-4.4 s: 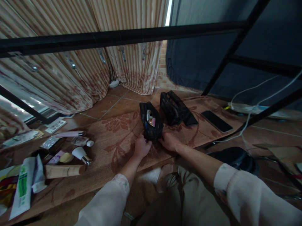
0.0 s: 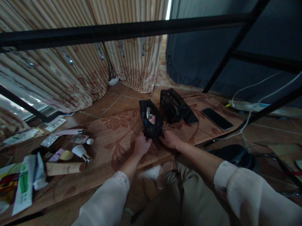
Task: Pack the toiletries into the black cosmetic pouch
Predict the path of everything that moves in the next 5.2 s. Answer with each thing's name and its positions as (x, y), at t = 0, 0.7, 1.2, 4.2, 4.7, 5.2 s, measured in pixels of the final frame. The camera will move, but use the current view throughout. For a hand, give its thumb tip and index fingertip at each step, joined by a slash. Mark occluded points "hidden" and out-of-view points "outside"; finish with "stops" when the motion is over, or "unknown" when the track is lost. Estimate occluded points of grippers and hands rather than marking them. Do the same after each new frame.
black mesh pouch with cosmetics: (151, 119) (151, 119) (151, 119) (158, 111) stops
left hand: (149, 139)/(149, 136) (150, 139)/(149, 135) (150, 139)/(148, 131) outside outside unknown

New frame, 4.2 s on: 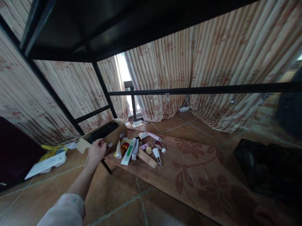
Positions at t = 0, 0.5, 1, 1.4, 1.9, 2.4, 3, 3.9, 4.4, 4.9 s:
black mesh pouch: (104, 132) (102, 132) (105, 127) (201, 165) (224, 177) (219, 177) (223, 169) (217, 176) (216, 175) (220, 173)
left hand: (105, 143)/(104, 140) (97, 140)/(96, 140) (98, 122)/(97, 121) (201, 181)/(203, 181) (227, 203)/(227, 194) (205, 182)/(201, 177) (211, 196)/(214, 188) unknown

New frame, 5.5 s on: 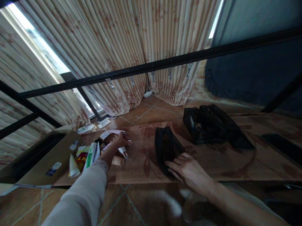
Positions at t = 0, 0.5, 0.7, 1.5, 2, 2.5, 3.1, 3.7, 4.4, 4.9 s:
black mesh pouch: (168, 148) (167, 148) (168, 147) (173, 138) (163, 137) stops
small clear bottle with white cap: (126, 137) (129, 134) (145, 143) (173, 152) (178, 146) (178, 147) (178, 147) (179, 149) stops
left hand: (131, 143)/(122, 132) (135, 137)/(132, 130) (132, 139)/(148, 138) (166, 142)/(178, 146) (185, 158)/(180, 152) (186, 162)/(181, 152) (182, 155)/(177, 153) (184, 158)/(179, 155) (185, 161)/(179, 155) (188, 166)/(180, 155)
right hand: (170, 168)/(166, 166) (170, 168)/(166, 166) (170, 169)/(167, 166) (169, 170)/(171, 170) (170, 171)/(170, 171) (172, 171)/(171, 171) (170, 171)/(170, 171) (171, 171)/(173, 172) stops

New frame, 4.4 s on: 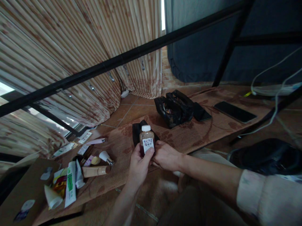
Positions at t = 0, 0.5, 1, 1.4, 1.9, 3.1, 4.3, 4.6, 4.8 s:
black mesh pouch: (137, 133) (137, 133) (137, 133) (137, 134) (137, 134) (137, 134) (136, 134) (148, 137) (149, 139)
small clear bottle with white cap: (147, 141) (147, 141) (147, 142) (148, 141) (147, 141) (147, 141) (147, 140) (137, 137) (138, 132)
left hand: (154, 148)/(151, 145) (157, 152)/(151, 144) (157, 152)/(151, 145) (158, 152)/(151, 145) (157, 152)/(151, 144) (157, 152)/(151, 146) (153, 147)/(151, 146) (142, 142)/(142, 140) (142, 137)/(142, 137)
right hand: (150, 161)/(153, 161) (151, 160)/(154, 161) (150, 161)/(154, 162) (151, 160)/(154, 161) (151, 161)/(154, 161) (151, 161)/(154, 161) (150, 161)/(154, 161) (149, 164)/(150, 159) (147, 169)/(145, 158)

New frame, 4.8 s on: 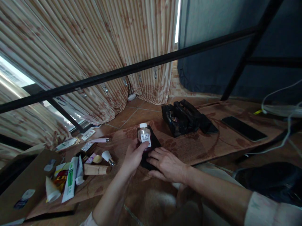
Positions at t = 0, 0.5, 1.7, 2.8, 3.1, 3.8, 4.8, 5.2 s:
black mesh pouch: (153, 144) (148, 153) (151, 149) (148, 147) stops
small clear bottle with white cap: (144, 136) (151, 143) hidden hidden hidden hidden hidden hidden
beige cosmetic tube: (97, 169) (97, 169) (97, 169) (94, 173) (101, 176) (128, 161) (126, 164) (126, 164)
green-white toothpaste and white tube bunch: (73, 177) (73, 177) (73, 177) (73, 177) (73, 177) (73, 177) (77, 169) (90, 163)
left hand: (148, 142)/(148, 142) (149, 149)/(149, 150) unknown
right hand: (150, 174)/(148, 163) (153, 166)/(151, 156) (156, 165)/(154, 157) (156, 163)/(153, 155) (156, 162)/(153, 155) (156, 161)/(153, 155) stops

